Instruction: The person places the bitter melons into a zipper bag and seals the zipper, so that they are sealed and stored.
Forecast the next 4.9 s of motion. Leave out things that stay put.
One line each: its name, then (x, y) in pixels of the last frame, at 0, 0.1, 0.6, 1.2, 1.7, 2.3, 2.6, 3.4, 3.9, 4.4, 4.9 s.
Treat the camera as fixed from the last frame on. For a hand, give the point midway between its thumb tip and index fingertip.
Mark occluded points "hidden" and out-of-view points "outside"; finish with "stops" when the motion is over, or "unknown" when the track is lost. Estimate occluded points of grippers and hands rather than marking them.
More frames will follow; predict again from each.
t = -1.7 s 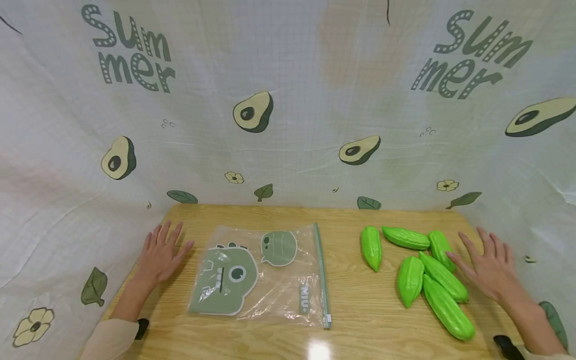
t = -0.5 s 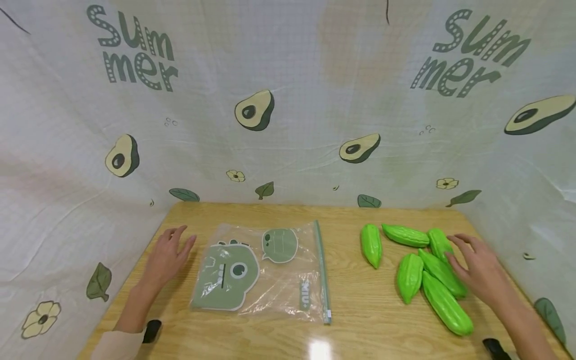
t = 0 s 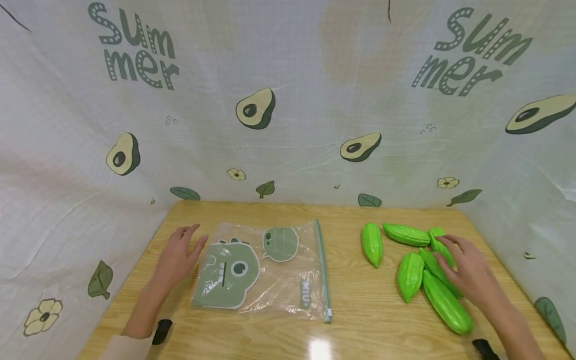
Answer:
left hand: (199, 235) (202, 235) (216, 236) (236, 240) (254, 240) (273, 241) (286, 239) (307, 240) (320, 249) (328, 263) (328, 270)
right hand: (441, 248) (438, 248) (425, 251) (409, 252) (394, 249) (377, 250) (366, 249) (351, 248) (341, 249) (339, 252) (337, 256)

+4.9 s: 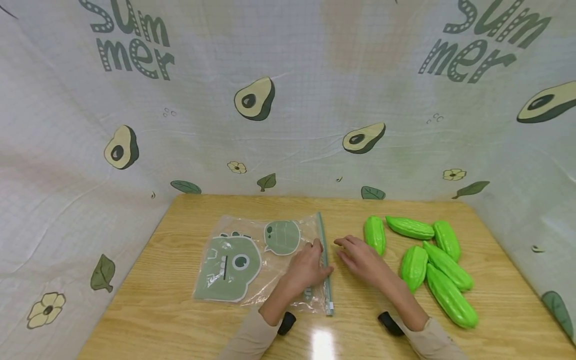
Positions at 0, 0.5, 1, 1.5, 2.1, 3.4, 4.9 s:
clear zipper bag with green cartoon print: (265, 262) (264, 262) (264, 262) (262, 261) (261, 254) (264, 249) (267, 247)
left hand: (330, 265) (326, 266) (322, 266) (320, 267) (316, 261) (311, 257) (309, 255)
right hand: (339, 251) (338, 253) (335, 255) (328, 259) (324, 260) (327, 257) (334, 248)

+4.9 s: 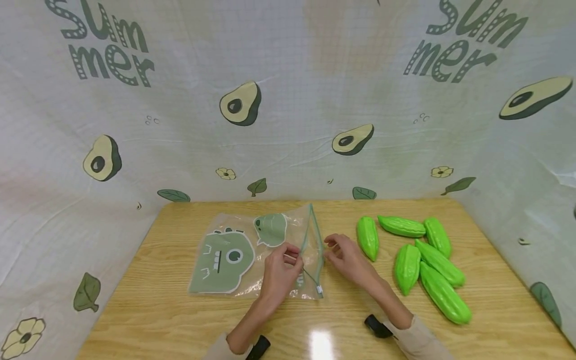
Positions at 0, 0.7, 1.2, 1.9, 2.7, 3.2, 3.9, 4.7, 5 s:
right hand: (327, 251) (347, 241) (361, 239) (368, 240) (372, 241) (372, 240) (373, 241) (368, 243) (364, 245)

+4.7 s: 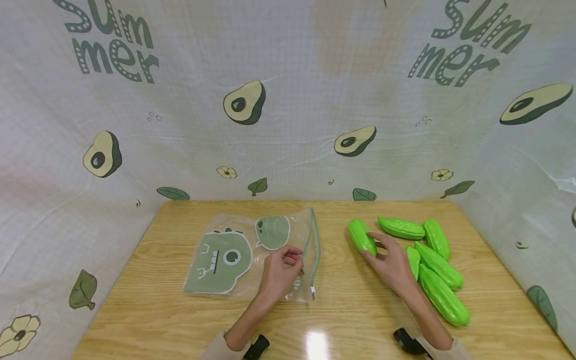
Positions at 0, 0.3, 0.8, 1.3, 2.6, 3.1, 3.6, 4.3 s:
green bitter melon: (362, 239) (357, 239) (350, 239) (344, 240) (327, 247) (322, 247) (318, 245) (313, 241)
right hand: (369, 245) (364, 246) (356, 247) (351, 249) (334, 256) (329, 255) (326, 252) (321, 249)

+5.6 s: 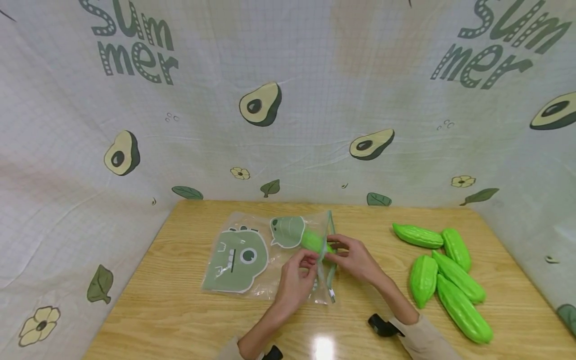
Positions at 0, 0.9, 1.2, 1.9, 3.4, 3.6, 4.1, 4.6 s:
green bitter melon: (315, 242) (306, 241) (305, 240) (300, 242) stops
right hand: (327, 250) (324, 249) (321, 249) (316, 250) (325, 253) (327, 253) (335, 257) (347, 257)

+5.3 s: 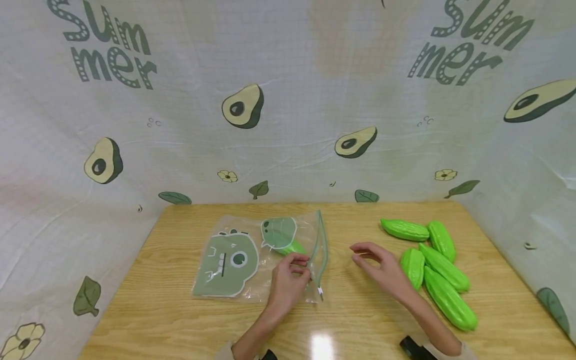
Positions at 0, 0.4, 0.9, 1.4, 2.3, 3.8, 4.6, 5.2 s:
green bitter melon: (411, 271) (411, 271) (411, 271) (411, 271) (411, 271) (410, 270) (404, 265) (395, 261)
right hand: (355, 256) (368, 258) (380, 261) (394, 267) (408, 283) (411, 281) (411, 272) (406, 266)

